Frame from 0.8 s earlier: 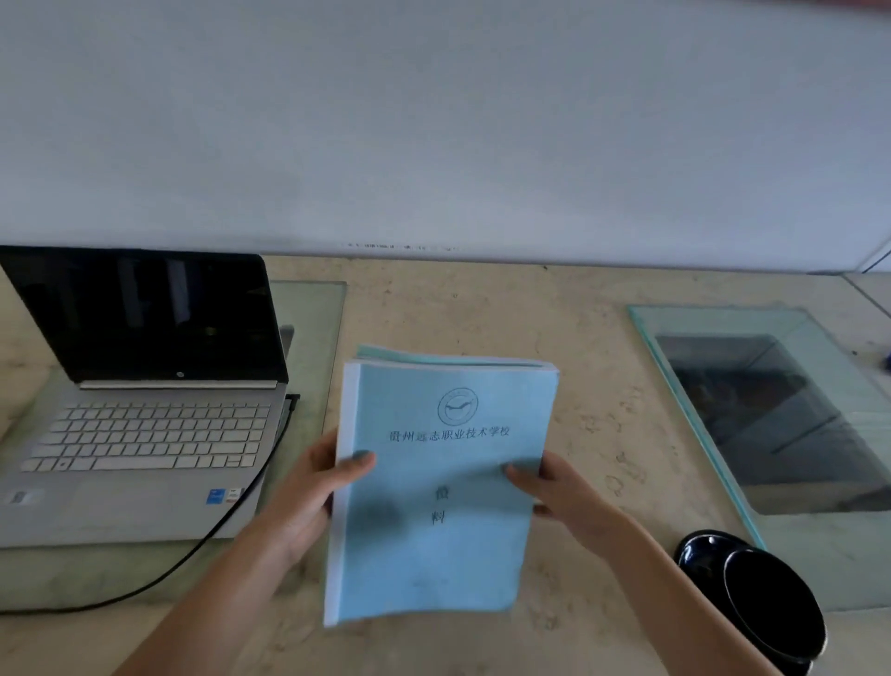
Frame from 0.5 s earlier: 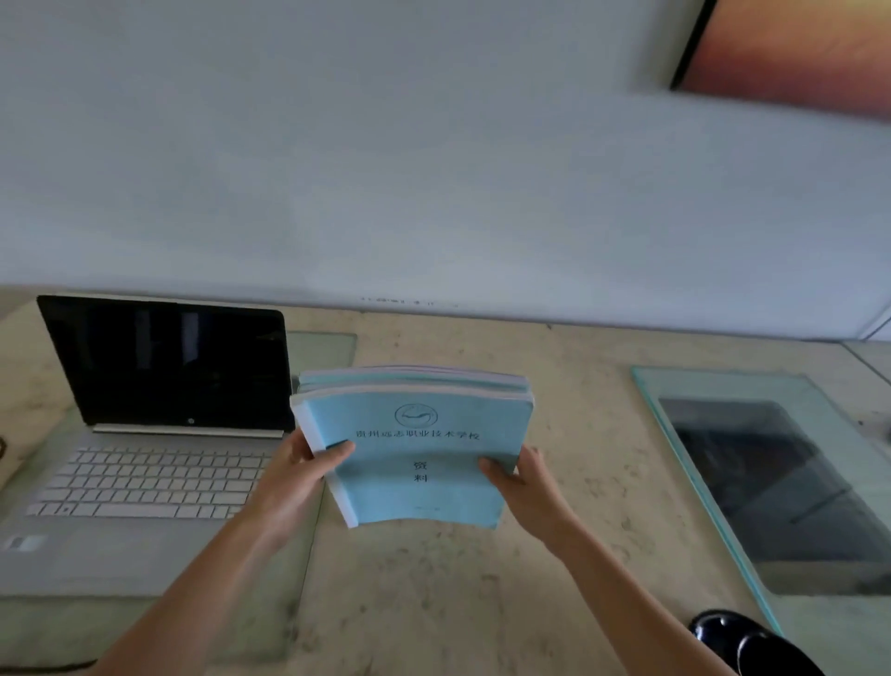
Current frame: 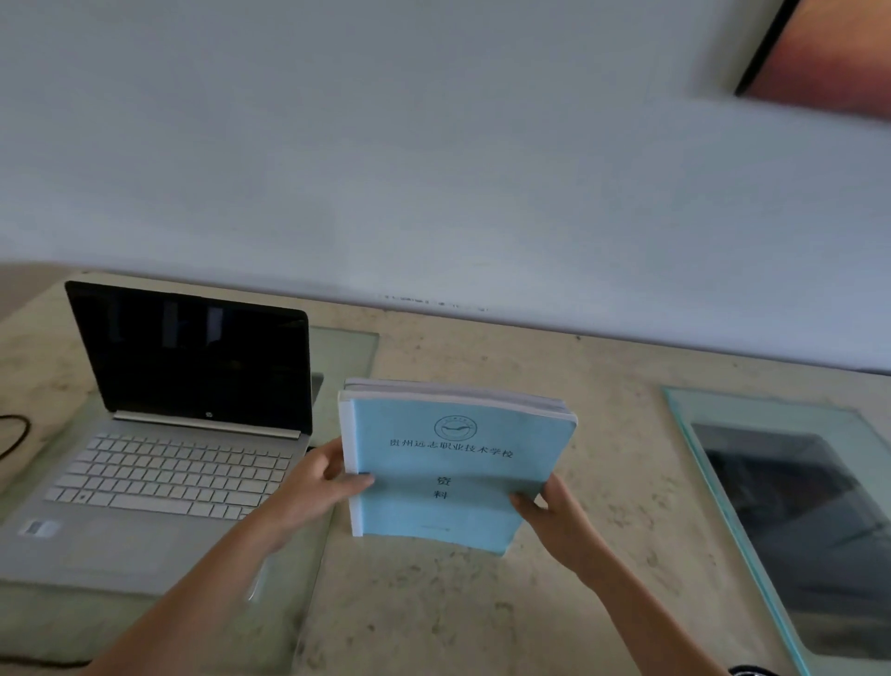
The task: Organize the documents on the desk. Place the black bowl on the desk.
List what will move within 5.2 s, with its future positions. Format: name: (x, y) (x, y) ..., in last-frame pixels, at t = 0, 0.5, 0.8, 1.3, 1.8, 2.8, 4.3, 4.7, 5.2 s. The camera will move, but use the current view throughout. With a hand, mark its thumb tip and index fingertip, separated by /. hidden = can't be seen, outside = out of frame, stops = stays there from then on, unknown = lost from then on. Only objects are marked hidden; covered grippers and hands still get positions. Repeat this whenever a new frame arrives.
stack of light blue booklets: (448, 474) (447, 433) (448, 381) (433, 369) (435, 360) (435, 351) stops
black bowl with saucer: (752, 672) (752, 672) (752, 672) (752, 672) (752, 672) (752, 672) outside outside outside
left hand: (374, 477)/(376, 438) (381, 433)/(379, 420) (400, 362)/(394, 363) (392, 348)/(386, 348) (406, 346)/(408, 341) (680, 619)/(669, 539) outside/(645, 656) outside/(301, 671) outside
right hand: (517, 498)/(507, 470) (508, 445)/(497, 426) (502, 372)/(491, 368) (480, 354)/(475, 362) (477, 356)/(484, 345) outside outside outside/(395, 652) outside

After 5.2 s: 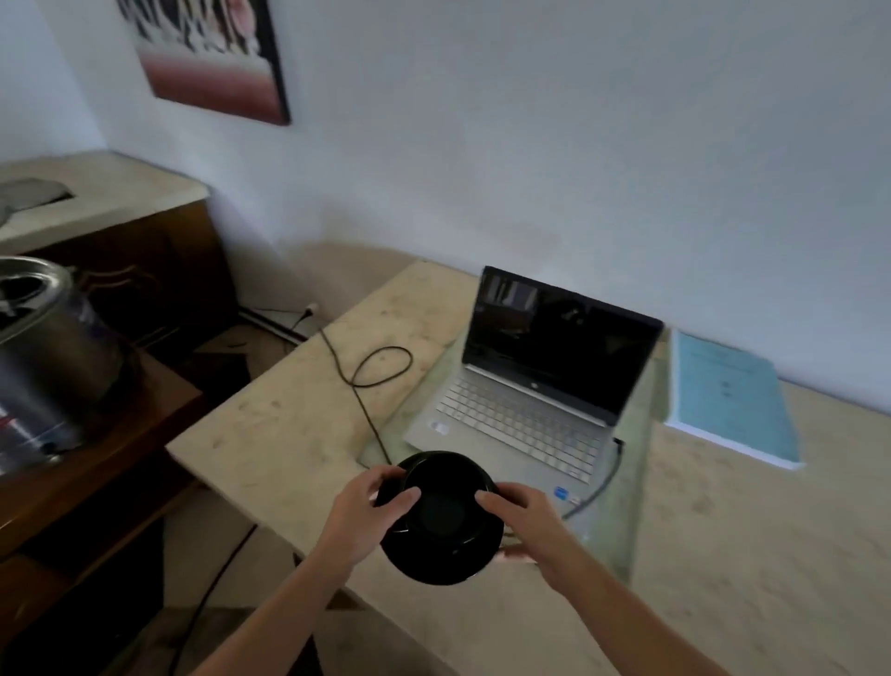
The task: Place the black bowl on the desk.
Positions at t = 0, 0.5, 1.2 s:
black bowl with saucer: (440, 517) (387, 374) (404, 278)
left hand: (418, 487)/(416, 478) (371, 349)/(371, 348) (395, 262)/(397, 263)
right hand: (475, 493)/(478, 491) (412, 351)/(415, 356) (420, 265)/(426, 270)

